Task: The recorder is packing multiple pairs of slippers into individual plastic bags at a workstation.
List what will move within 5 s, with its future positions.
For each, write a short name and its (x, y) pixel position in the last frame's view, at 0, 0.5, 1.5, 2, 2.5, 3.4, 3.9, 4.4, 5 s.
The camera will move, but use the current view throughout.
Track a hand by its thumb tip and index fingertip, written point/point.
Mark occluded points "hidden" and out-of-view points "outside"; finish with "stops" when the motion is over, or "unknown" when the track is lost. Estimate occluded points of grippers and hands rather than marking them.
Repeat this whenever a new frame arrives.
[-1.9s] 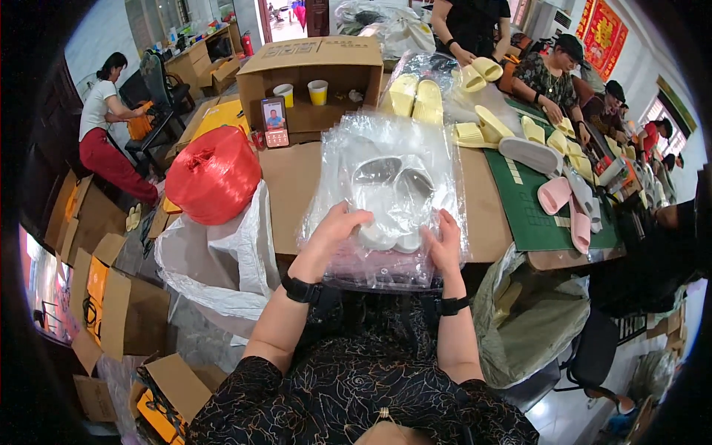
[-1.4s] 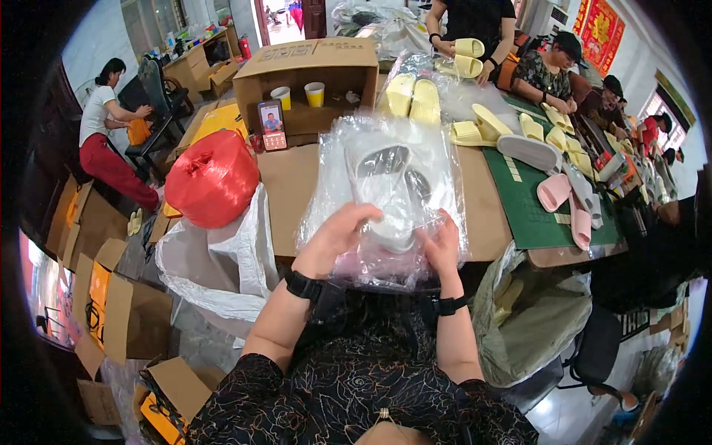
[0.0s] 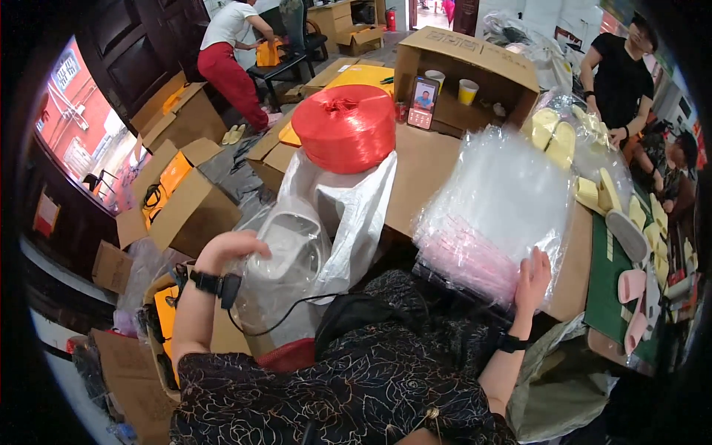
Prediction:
white woven sack: (345, 222) (345, 222) (323, 211) (323, 185) (332, 228) (335, 204) stops
pair of black slippers: hidden hidden hidden hidden hidden (657, 299) (657, 299) (657, 299) (645, 306)
left hand: (267, 255)/(269, 257) (342, 226)/(341, 219) (278, 175)/(287, 167) (287, 121)/(292, 107) (345, 280)/(349, 261) (525, 266)/(554, 226) (484, 248)/(495, 225) (479, 247)/(491, 225) (475, 247)/(483, 223)
right hand: (524, 261)/(536, 248) (523, 262)/(537, 249) (524, 262)/(538, 251) (522, 262)/(537, 250) (520, 262)/(536, 250) (518, 265)/(536, 253) (510, 261)/(530, 250) (629, 304)/(630, 309) (648, 350)/(639, 357)

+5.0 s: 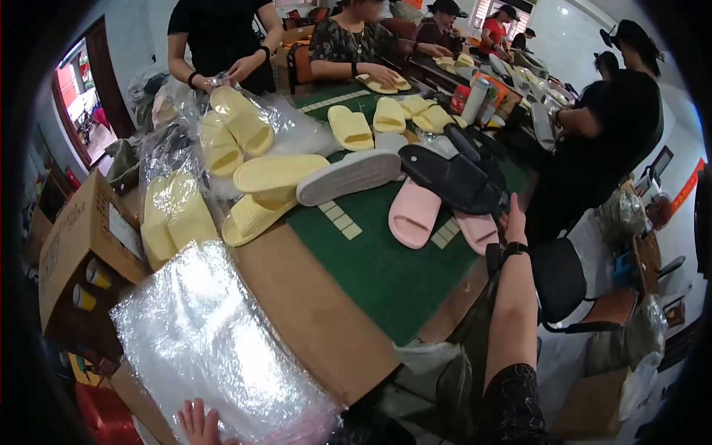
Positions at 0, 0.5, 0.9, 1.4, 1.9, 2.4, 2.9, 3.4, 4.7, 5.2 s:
pair of black slippers: (458, 175) (431, 174) (379, 210) (270, 323) (329, 331) (331, 270) (225, 426) (211, 401) (347, 409) (350, 414)
left hand: (237, 438)/(215, 410) (238, 437)/(217, 409) (242, 433)/(220, 406) (242, 428)/(220, 404) (242, 426)/(221, 400) (245, 421)/(224, 396) (240, 421)/(218, 396) (242, 418)/(224, 396) (271, 437)/(243, 404) (260, 437)/(243, 412)
right hand: (514, 193)/(510, 201) (463, 205)/(460, 205) (402, 256)/(403, 257) (307, 362)/(320, 353) (300, 310)/(293, 277) (331, 270)/(341, 247) (233, 395)/(226, 339) (234, 385)/(229, 356) (369, 386)/(364, 371) (371, 392)/(363, 382)

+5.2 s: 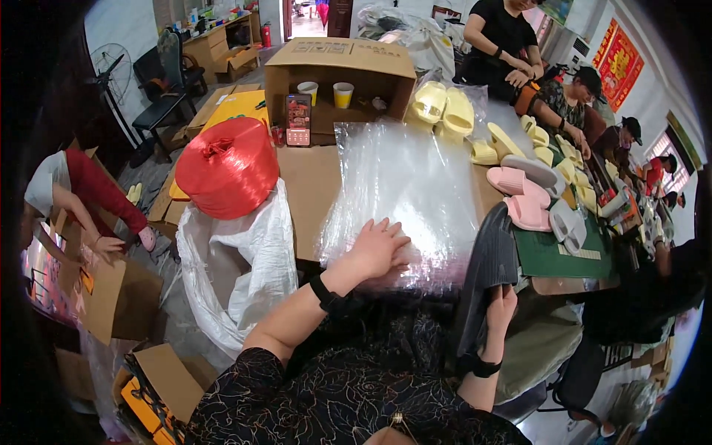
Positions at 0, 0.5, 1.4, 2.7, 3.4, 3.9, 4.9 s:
pair of black slippers: (487, 278) (474, 269) (426, 264) (408, 196) (408, 187) (402, 190) (403, 197)
left hand: (403, 261)/(406, 238) (397, 225)/(397, 223) (430, 265)/(447, 251) (365, 225)/(339, 219) (338, 200)/(341, 199) (331, 229)/(331, 225) (371, 204)/(353, 206)
right hand: (497, 282)/(494, 275) (481, 288)/(487, 289) (432, 274)/(443, 273) (469, 235)/(470, 229) (481, 226)/(474, 223) (456, 250)/(457, 240) (432, 226)/(437, 227)

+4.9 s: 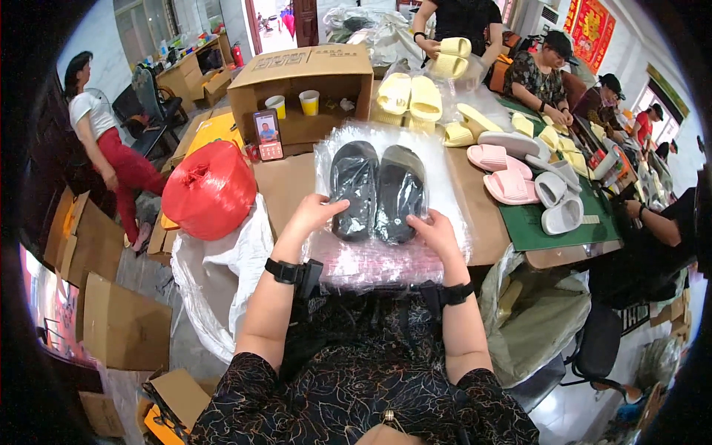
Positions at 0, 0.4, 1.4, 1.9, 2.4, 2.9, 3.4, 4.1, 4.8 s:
white woven sack: (220, 278) (220, 278) (220, 278) (220, 278) (220, 278) (220, 278) (235, 285) (217, 276) (224, 272)
pair of black slippers: (378, 192) (374, 174) (363, 170) (173, 272) (197, 320) (243, 298) hidden hidden hidden
clear plastic bag: (378, 200) (374, 185) (362, 186) (181, 280) (202, 330) (244, 306) hidden hidden hidden
left hand: (346, 204)/(332, 209) (335, 188)/(340, 192) (331, 220)/(331, 205) (165, 311)/(159, 294) (188, 338)/(183, 329) (233, 291)/(228, 291) (262, 304)/(268, 301) (228, 285)/(230, 277) (343, 255)/(345, 217)
right hand: (411, 217)/(419, 217) (417, 206)/(411, 203) (378, 238)/(392, 211) (409, 226)/(419, 208) (407, 230)/(415, 213) (405, 232)/(415, 214) stops

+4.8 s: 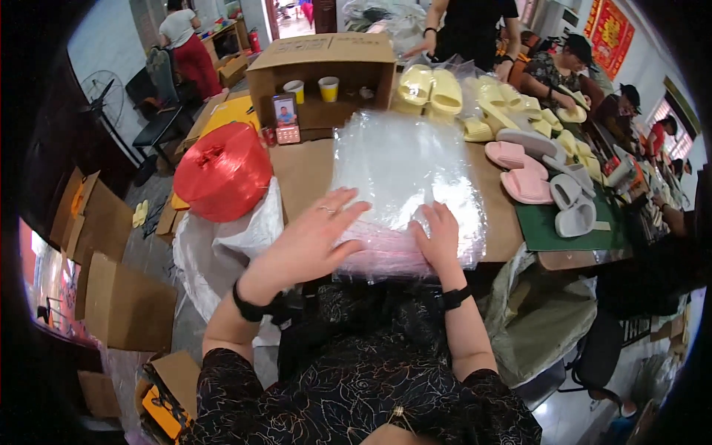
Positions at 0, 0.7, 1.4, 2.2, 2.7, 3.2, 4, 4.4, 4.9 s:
pair of pink slippers: (520, 171) (520, 171) (499, 183) (492, 189) (518, 201) (505, 252) (432, 266) (433, 247) (401, 200)
left hand: (358, 243)/(362, 204) (359, 226)/(359, 201) (379, 240)/(379, 213) unknown
right hand: (415, 224)/(425, 207) (451, 228)/(465, 213) (487, 187)/(490, 193) (496, 183)/(503, 179) (532, 203)/(536, 198) (521, 255)/(518, 236) (452, 275)/(452, 268) (445, 253)/(448, 237) (414, 212)/(415, 203)

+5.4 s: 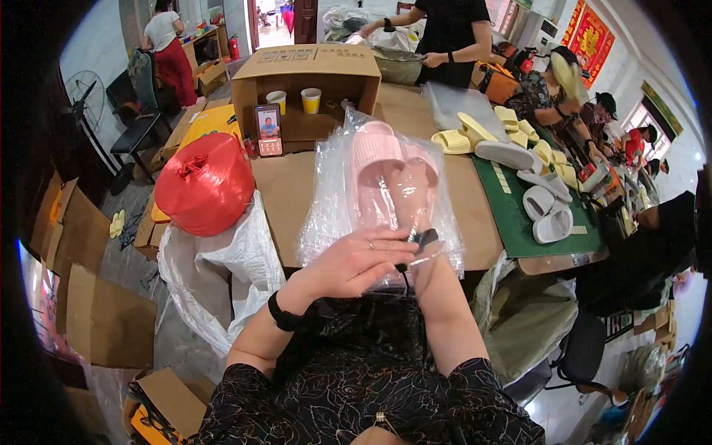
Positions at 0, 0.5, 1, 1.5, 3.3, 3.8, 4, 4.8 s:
pair of pink slippers: (392, 178) (387, 194) stops
clear plastic bag: (387, 195) (383, 208) (395, 212) (395, 212) (389, 214) (384, 212) stops
left hand: (391, 267)/(411, 256) (351, 226)/(352, 199) (342, 239)/(341, 212) (323, 231)/(309, 202) unknown
right hand: (391, 189)/(399, 176) (373, 242)/(386, 213) (473, 223)/(473, 221) (426, 244)/(437, 228) (409, 230)/(422, 218) (408, 230)/(420, 217) (416, 226)/(429, 212) (441, 247)/(436, 239)

